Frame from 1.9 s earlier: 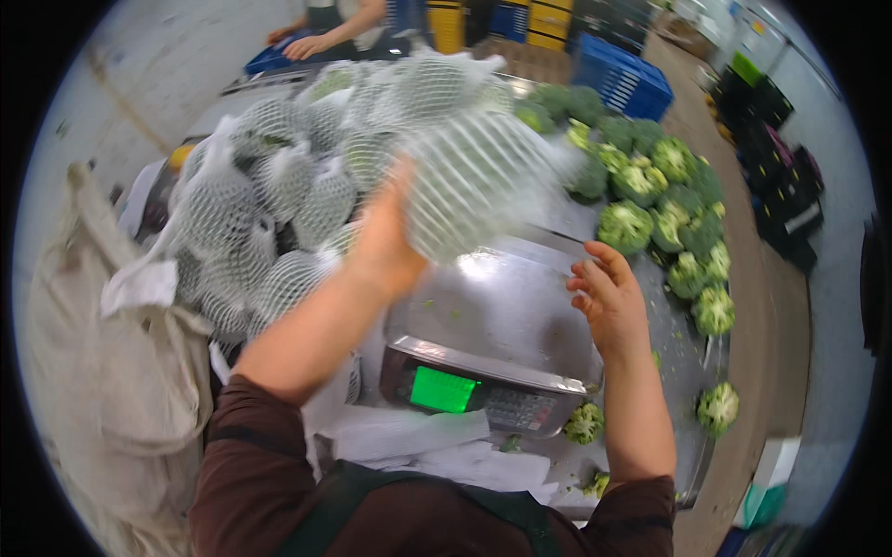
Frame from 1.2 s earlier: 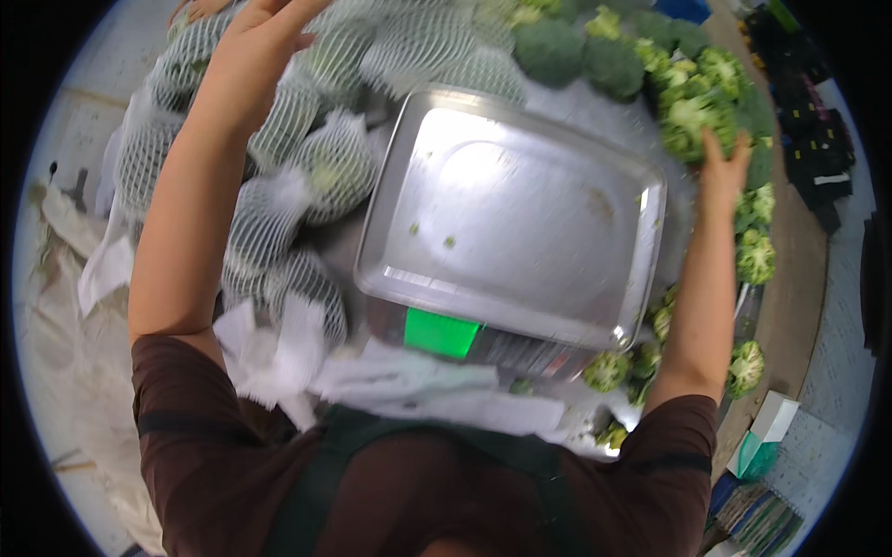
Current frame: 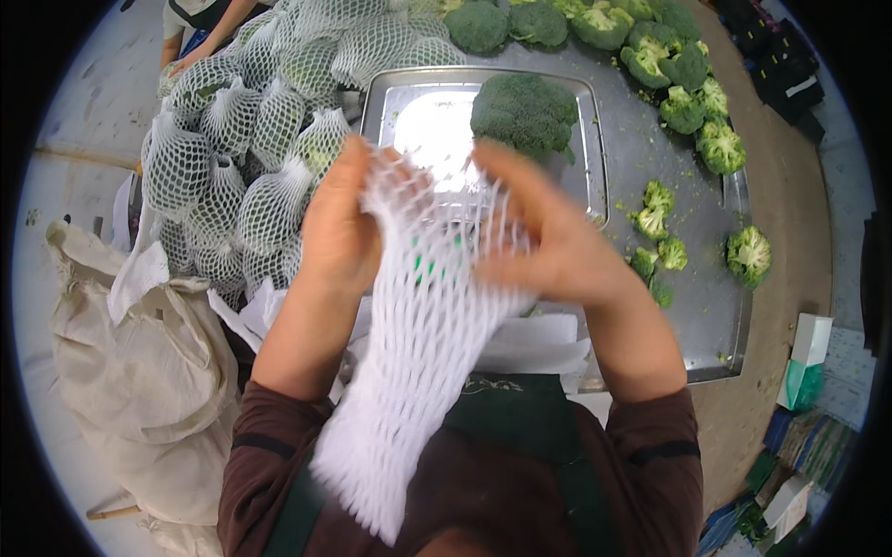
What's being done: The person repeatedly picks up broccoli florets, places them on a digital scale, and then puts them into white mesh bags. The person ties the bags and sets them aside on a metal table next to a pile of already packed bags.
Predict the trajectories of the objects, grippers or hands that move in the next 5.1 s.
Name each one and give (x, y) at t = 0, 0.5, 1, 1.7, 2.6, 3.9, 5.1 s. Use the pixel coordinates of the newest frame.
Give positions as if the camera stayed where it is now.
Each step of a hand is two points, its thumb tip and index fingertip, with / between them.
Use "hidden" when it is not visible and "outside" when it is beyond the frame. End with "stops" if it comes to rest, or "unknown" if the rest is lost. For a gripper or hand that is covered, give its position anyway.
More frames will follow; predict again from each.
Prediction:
broccoli head: (524, 114) (524, 114) (504, 173) (252, 20) hidden hidden hidden
white foam net sleeve: (418, 327) (526, 166) (503, 180) (256, 16) hidden hidden hidden
broccoli head with a leaf: (682, 110) (682, 110) (682, 110) (677, 97) (515, 153) (515, 153) (455, 170)
small yellowish broccoli floret: (651, 221) (651, 221) (651, 221) (651, 221) hidden (650, 215) (515, 169)
white foam net sleeve: hidden hidden hidden hidden (462, 322) (505, 196) (408, 235)
left hand: (341, 143)/(397, 158) (453, 145)/(450, 129) (451, 111)/(496, 107) (218, 26)/(233, 29) (460, 328)/(459, 306) (527, 212)/(524, 124) (451, 227)/(438, 132)
right hand: (477, 237)/(468, 174) (594, 176)/(602, 142) (546, 40)/(512, 11) (662, 114)/(671, 86) (567, 140)/(584, 140) (644, 225)/(653, 203) (513, 120)/(511, 148)

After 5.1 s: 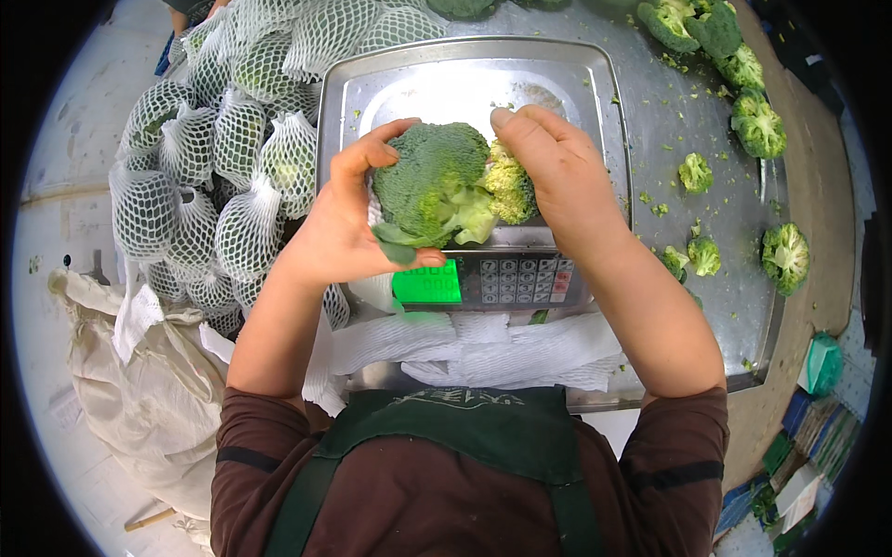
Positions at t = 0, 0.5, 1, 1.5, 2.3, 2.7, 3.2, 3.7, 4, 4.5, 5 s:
broccoli head with a leaf: (432, 184) (443, 194) (422, 148) (428, 126) (432, 73) (534, 87) (534, 87) (534, 87) (534, 87) (531, 133) (422, 231)
small yellowish broccoli floret: (507, 184) (480, 204) (597, 167) (515, 194) (491, 130) (548, 150) (548, 150) (548, 150) (548, 150) hidden hidden
white foam net sleeve: (374, 285) (369, 311) (395, 312) (456, 288) (420, 243) (338, 241) (389, 374) (459, 429) (536, 288) (532, 115) (465, 268)
left hand: (432, 260)/(394, 148) (452, 242)/(415, 151) (359, 125)/(426, 104) (456, 170)/(355, 94) (452, 137)/(370, 42) (434, 143)/(418, 17) (306, 222)/(334, 119) (439, 375)/(476, 336) (481, 264)/(500, 216) (469, 30)/(513, 57) (363, 159)/(392, 139)
right hand: (498, 118)/(501, 154) (478, 112)/(476, 117) (637, 87)/(604, 67) (576, 126)/(609, 58) (536, 55)/(511, 45) (607, 128)/(598, 101) (384, 133)/(377, 59) (539, 247)/(523, 209) (584, 278)/(588, 226) (632, 106)/(598, 104) (577, 126)/(497, 131)

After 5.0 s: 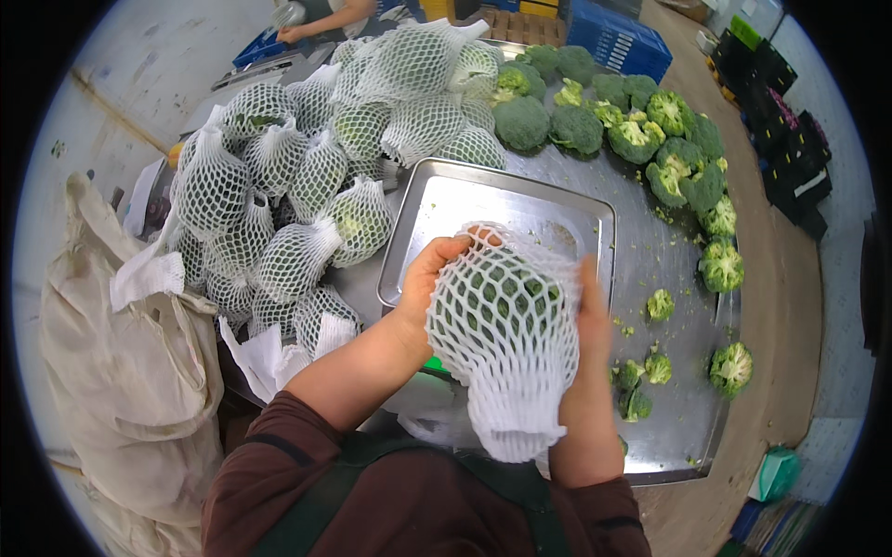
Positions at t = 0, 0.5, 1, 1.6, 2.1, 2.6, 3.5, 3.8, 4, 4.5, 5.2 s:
broccoli head with a leaf: (502, 299) (332, 41) (341, 45) hidden hidden hidden hidden hidden hidden hidden hidden
white foam net sleeve: (505, 334) (343, 35) (345, 42) hidden hidden hidden hidden hidden hidden hidden hidden
broccoli head: (721, 266) (721, 266) (722, 259) (692, 261) (552, 258) (536, 292) (490, 249) stops
white foam net sleeve: hidden hidden hidden hidden hidden hidden (495, 419) (507, 401) (489, 417) (513, 405) (514, 397)
left hand: (460, 245)/(490, 240) (287, 40)/(306, 39) (335, 52)/(326, 53) (381, 340)/(391, 317) (450, 398)/(458, 373) (518, 311)/(544, 258) (470, 370)/(482, 323) (503, 396)/(514, 358) (501, 396)/(507, 370) (532, 370)/(543, 327) (512, 325)/(518, 325)
right hand: (589, 261)/(543, 254) (569, 286)/(565, 283) (703, 262)/(734, 259) (705, 281)/(713, 272) (570, 319)/(560, 318) (623, 320)/(622, 307) (492, 433)/(489, 399) (519, 392)/(548, 344) (534, 388)/(545, 353) (552, 347)/(557, 337) (551, 348)/(561, 324)

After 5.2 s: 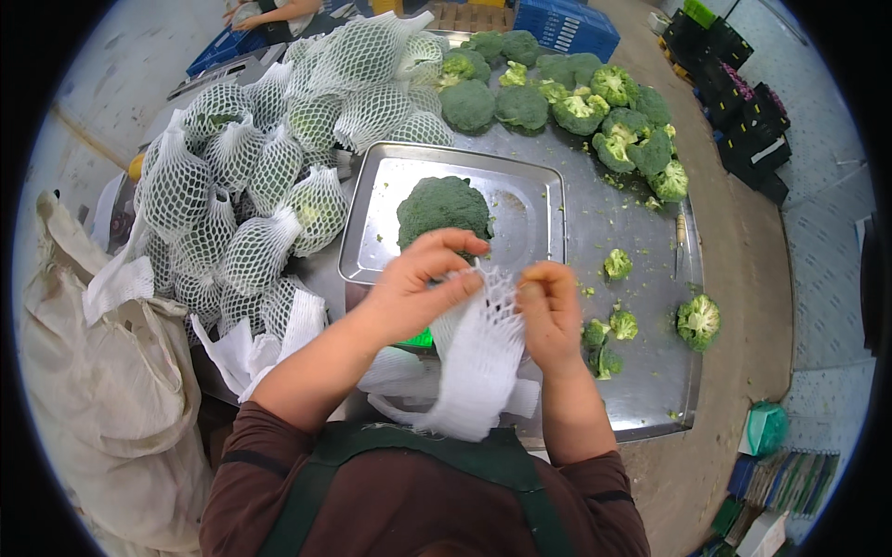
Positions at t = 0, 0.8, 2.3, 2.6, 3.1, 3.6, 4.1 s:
broccoli head: (443, 214) (449, 215) (317, 35) (266, 63) hidden hidden hidden
white foam net sleeve: (481, 351) (446, 244) (324, 28) (269, 60) hidden hidden hidden
broccoli head: (698, 322) (698, 322) (698, 322) (699, 323) (586, 217) (494, 251) (494, 251)
white foam net sleeve: hidden (457, 365) (442, 335) (442, 335) (442, 335) (488, 377) (527, 389)
left hand: (470, 278)/(476, 280) (411, 209)/(417, 171) (272, 32)/(284, 30) (259, 60)/(256, 67) (402, 321)/(399, 269) (489, 347)/(494, 313) (553, 332)/(551, 323)
right hand: (511, 301)/(517, 276) (494, 263)/(493, 228) (622, 209)/(633, 195) (707, 327)/(721, 345) (604, 250)/(628, 214) (511, 351)/(511, 315) (587, 318)/(591, 310)

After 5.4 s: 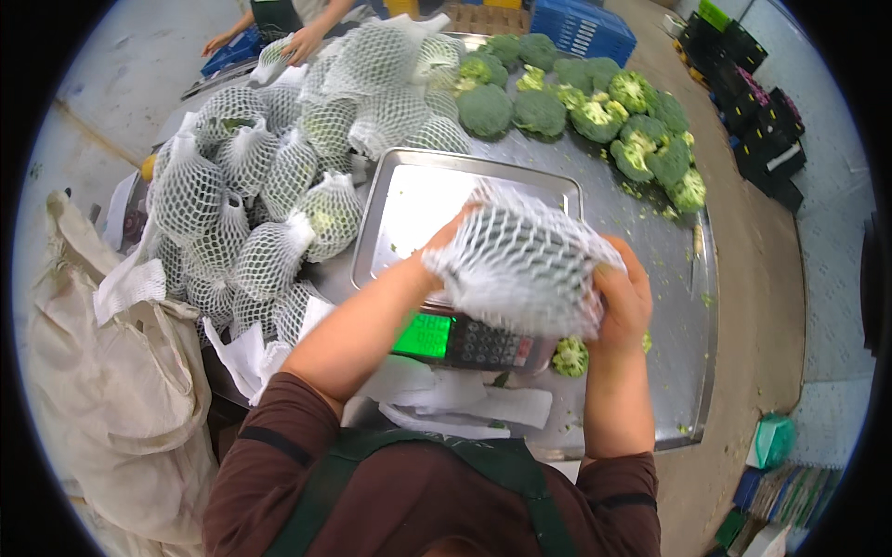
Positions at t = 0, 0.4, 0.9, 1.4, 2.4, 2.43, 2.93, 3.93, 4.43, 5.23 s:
broccoli head: (523, 265) (545, 284) (279, 60) hidden hidden hidden hidden hidden hidden hidden
white foam net sleeve: (523, 265) (555, 294) (283, 57) hidden hidden hidden hidden hidden hidden hidden
broccoli head: (669, 162) (669, 162) (667, 155) (675, 162) (523, 238) (523, 238) (523, 238) (541, 263) (425, 132) hidden
white foam net sleeve: hidden hidden hidden hidden (491, 402) (497, 391) (484, 376) (537, 258) (431, 134) hidden
broccoli head: (637, 148) (637, 148) (637, 148) (637, 148) (637, 148) (637, 148) (637, 148) (637, 148) (637, 148) (640, 170)
left hand: (480, 201)/(517, 217) (474, 221)/(515, 214) (264, 50)/(262, 50) (315, 64)/(310, 56) (512, 383)/(525, 357) (514, 381)/(528, 352) (468, 312)/(483, 320) (482, 204)/(516, 219) (348, 102)/(381, 104) (303, 50)/(304, 52)
right hand: (597, 265)/(588, 228) (563, 196)/(558, 178) (659, 177)/(672, 177) (670, 177)/(698, 170) (528, 384)/(543, 347) (529, 378)/(542, 344) (524, 327)/(525, 298) (638, 241)/(624, 224) (569, 162)/(560, 158) (638, 176)/(647, 172)

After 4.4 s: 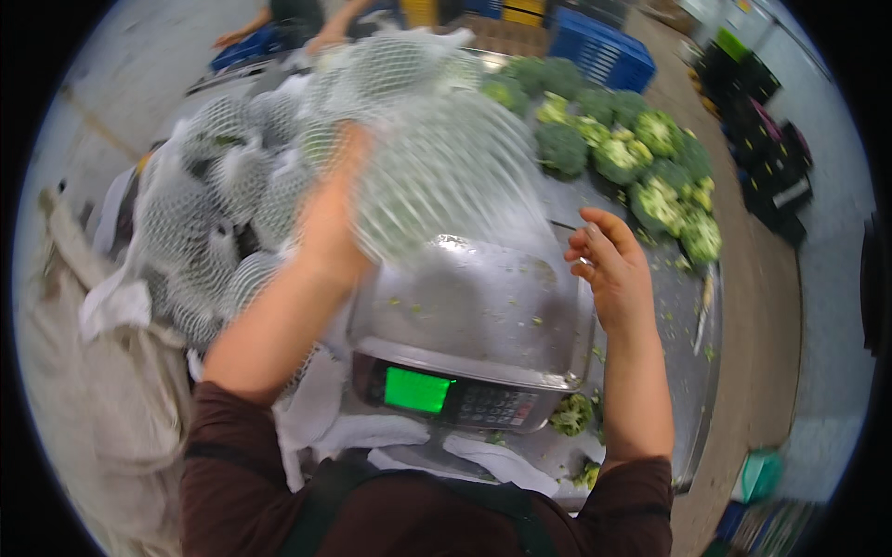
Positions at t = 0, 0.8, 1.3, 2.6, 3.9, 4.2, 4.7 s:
broccoli head: (659, 198) (660, 220) (522, 307) (528, 335) (441, 263) (434, 199) (311, 70)
white foam net sleeve: (369, 432) (369, 432) (406, 437) (479, 468) (455, 253) (449, 191) (313, 68)
left hand: (350, 135)/(390, 138) (307, 60)/(309, 61) (396, 437)/(399, 422) (462, 433)/(485, 397) (361, 210)/(410, 188) (336, 156)/(390, 137) (283, 52)/(287, 58)
right hand: (598, 227)/(588, 217) (658, 227)/(667, 223) (581, 328)/(575, 312) (530, 447)/(532, 407) (600, 336)/(580, 229) (490, 278)/(507, 233) (569, 180)/(572, 166)

